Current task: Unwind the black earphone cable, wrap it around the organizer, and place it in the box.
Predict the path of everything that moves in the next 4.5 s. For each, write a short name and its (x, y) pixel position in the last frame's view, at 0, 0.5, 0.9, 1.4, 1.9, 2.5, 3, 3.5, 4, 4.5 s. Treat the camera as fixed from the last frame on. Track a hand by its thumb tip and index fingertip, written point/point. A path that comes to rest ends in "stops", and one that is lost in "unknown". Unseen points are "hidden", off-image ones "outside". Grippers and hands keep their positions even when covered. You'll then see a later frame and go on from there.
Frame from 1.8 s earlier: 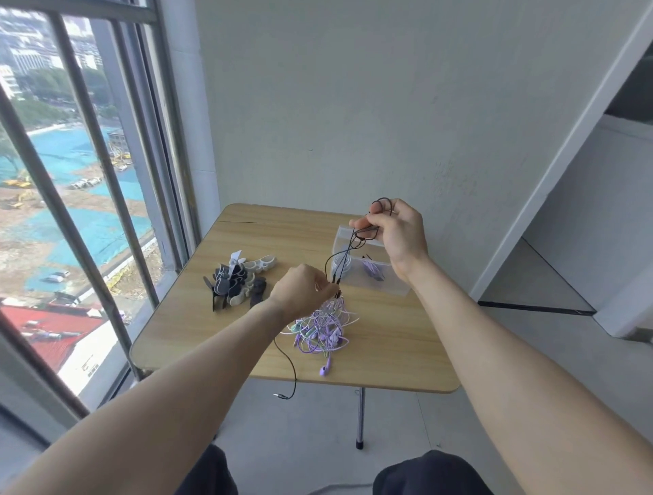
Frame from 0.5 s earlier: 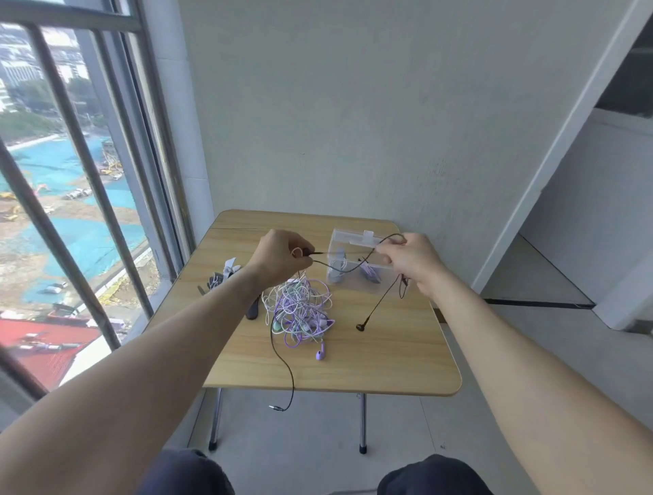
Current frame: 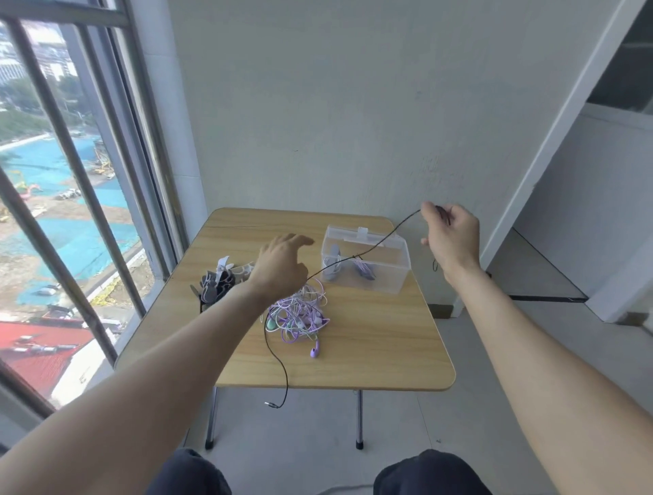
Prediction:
black earphones: (367, 250) (358, 210) (333, 243) (344, 323) (369, 306) (339, 327) (333, 317) (339, 323) (334, 316) (321, 321)
left hand: (304, 267)/(312, 239) (272, 210)/(269, 227) (261, 211)/(266, 226) (344, 278)/(332, 298) (315, 316)/(311, 334) (322, 309)/(320, 328) (300, 285)/(310, 284) (322, 318)/(332, 322) (312, 304)/(313, 311) (314, 304)/(321, 302)
right hand: (425, 205)/(429, 220) (417, 209)/(412, 225) (393, 261)/(389, 275) (338, 297)/(332, 290) (409, 272)/(396, 273) (342, 304)/(334, 313) (332, 328)/(339, 344) (322, 341)/(323, 352) (343, 312)/(342, 318) (306, 344)/(318, 360)

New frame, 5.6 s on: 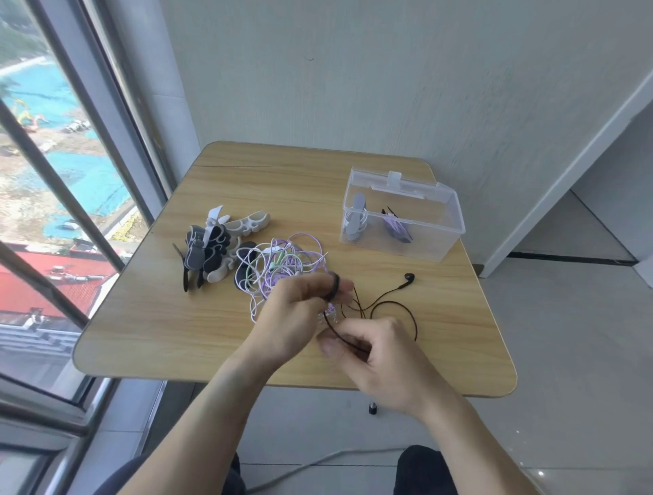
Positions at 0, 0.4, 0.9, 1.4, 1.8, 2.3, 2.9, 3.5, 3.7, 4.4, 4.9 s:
black earphones: (335, 298) (354, 325) (311, 279) (366, 337) (318, 264) (368, 318) (313, 278) (315, 267) (310, 257) (316, 277) (315, 272)
left hand: (320, 308)/(348, 299) (348, 304)/(334, 334) (301, 258)/(323, 253) (368, 305)/(354, 341) (304, 253)/(332, 242) (364, 309)/(345, 347) (302, 259)/(293, 288) (301, 254)/(322, 247) (315, 265)/(326, 248) (293, 247)/(286, 284) (311, 268)/(334, 261)
right hand: (325, 337)/(340, 365) (360, 303)/(367, 322) (324, 344)/(325, 354) (371, 305)/(374, 323) (352, 322)/(342, 341) (380, 310)/(383, 326) (424, 292)/(413, 257) (352, 303)/(349, 328) (341, 334)/(342, 356) (392, 289)/(399, 326) (352, 387)/(344, 413)

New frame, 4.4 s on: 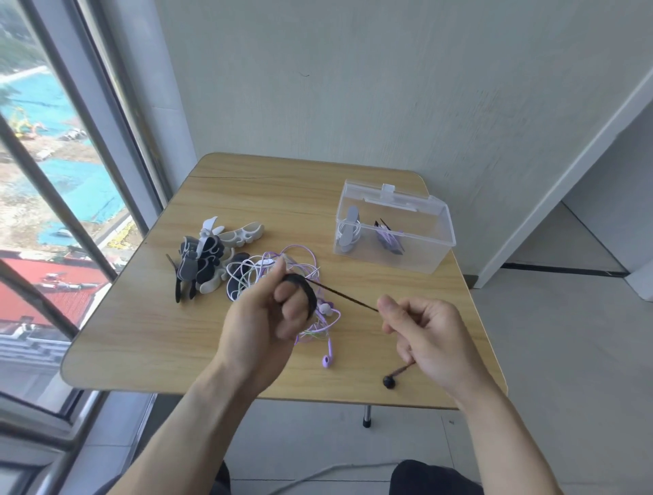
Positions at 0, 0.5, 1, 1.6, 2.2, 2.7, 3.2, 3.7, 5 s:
black earphones: (306, 290) (306, 285) (330, 324) (308, 287) (360, 330) (310, 325) (311, 333) (339, 305) (367, 293)
gray clip cable organizer: (188, 261) (188, 261) (188, 261) (188, 261) (188, 261) (188, 261) (188, 261) (186, 250) (329, 294)
left hand: (283, 260)/(276, 297) (302, 280)/(324, 274) (349, 314)/(330, 342) (301, 276)/(326, 274) (352, 322)/(328, 363) (312, 299)/(321, 334) (302, 315)/(283, 312) (195, 258)/(179, 243) (317, 305)/(323, 297)
right hand: (381, 302)/(388, 339) (341, 401)/(332, 427) (411, 294)/(401, 330) (324, 353)/(320, 375) (359, 334)/(349, 325) (321, 320)/(306, 310) (313, 327)/(305, 319) (353, 297)/(342, 303) (385, 280)/(367, 295)

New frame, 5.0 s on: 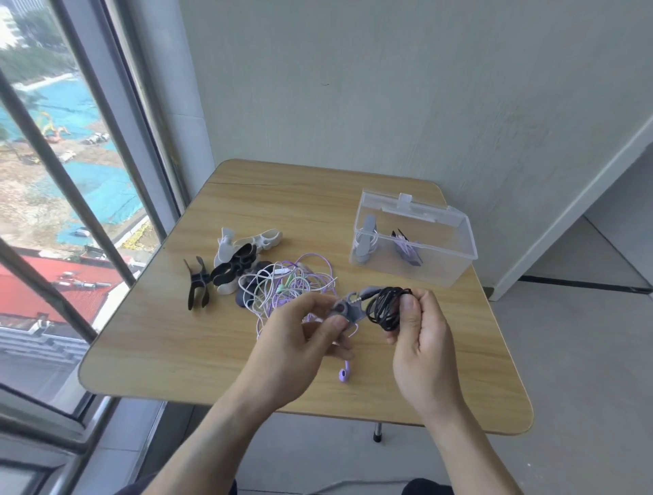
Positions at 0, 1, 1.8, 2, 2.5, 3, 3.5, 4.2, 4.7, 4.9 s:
black earphones: (388, 307) (366, 326) (363, 341) (357, 339) (357, 332) (366, 358) (395, 330) (388, 320) (383, 323) (384, 327)
gray clip cable organizer: (350, 307) (337, 348) (344, 333) (351, 338) (347, 315) (380, 340) (380, 330) (370, 295) (364, 303) (357, 324)
left hand: (336, 317)/(342, 309) (349, 325)/(370, 325) (367, 316)/(361, 345) (359, 312)/(358, 343) (366, 299)/(362, 304) (410, 344)/(383, 332) (398, 329)/(381, 310) (372, 318)/(377, 289) (370, 315)/(373, 303) (371, 313)/(372, 317)
right hand: (408, 294)/(388, 309) (380, 310)/(367, 313) (374, 317)/(359, 336) (369, 320)/(357, 340) (362, 319)/(340, 331) (365, 359)/(355, 366) (392, 340)/(369, 318) (387, 328)/(384, 320) (378, 327)/(380, 335) (379, 329)/(385, 342)

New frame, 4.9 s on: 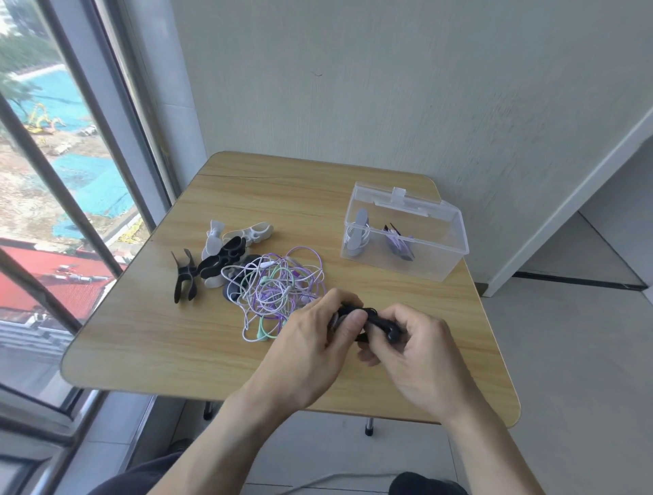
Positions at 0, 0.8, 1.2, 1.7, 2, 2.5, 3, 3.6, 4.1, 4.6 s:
black earphones: (371, 322) (364, 317) (354, 320) (346, 314) (343, 326) (337, 344) (330, 337) (327, 319) (337, 326) (335, 298)
gray clip cable organizer: (342, 318) (353, 326) (348, 330) (342, 324) (345, 322) (343, 339) (342, 325) (337, 308) (338, 313) (337, 299)
left hand: (358, 307)/(359, 311) (347, 312)/(357, 307) (350, 317)/(346, 329) (343, 307)/(340, 329) (332, 286)/(344, 321) (342, 305)/(347, 336) (318, 308)/(323, 314) (316, 282)/(323, 303) (330, 288)/(318, 310) (323, 265)/(322, 294)
right hand: (366, 324)/(372, 337) (361, 319)/(361, 316) (364, 318)/(359, 301) (358, 317)/(357, 306) (358, 312)/(363, 318) (363, 309)/(343, 303) (356, 315)/(342, 303) (349, 311)/(352, 287) (352, 295)/(347, 295) (350, 294)/(341, 294)

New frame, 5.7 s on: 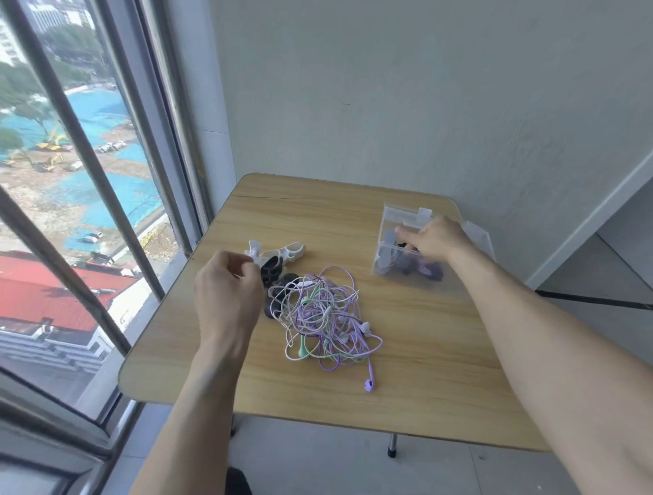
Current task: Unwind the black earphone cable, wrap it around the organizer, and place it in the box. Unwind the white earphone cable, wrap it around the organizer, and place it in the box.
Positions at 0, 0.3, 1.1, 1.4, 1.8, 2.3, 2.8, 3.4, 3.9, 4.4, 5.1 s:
white earphones: (314, 310) (314, 310) (364, 307) (375, 306) (371, 324) (358, 323) (458, 273) (381, 309) (471, 199) (425, 187) (595, 84)
tangled purple and green earphones: (324, 320) (324, 320) (385, 310) (390, 309) (369, 333) (369, 333) (369, 333) (382, 378) (331, 338) (362, 335) (360, 302)
left hand: (243, 264)/(251, 262) (277, 275)/(273, 278) (288, 266)/(288, 268) (270, 256)/(277, 263) (296, 262)/(299, 275) (308, 244)/(313, 258) (290, 219)/(301, 236) (378, 185)/(375, 234) (465, 98)/(474, 146) (420, 200)/(370, 156) (321, 212)/(322, 223)
right hand: (396, 230)/(408, 254) (401, 224)/(407, 250) (431, 285)/(434, 289) (481, 274)/(482, 278) (421, 291)/(420, 269) (336, 312)/(335, 268) (465, 119)/(433, 192) (433, 221)/(465, 212) (377, 231)/(367, 240) (395, 168)/(401, 191) (559, 86)/(553, 84)

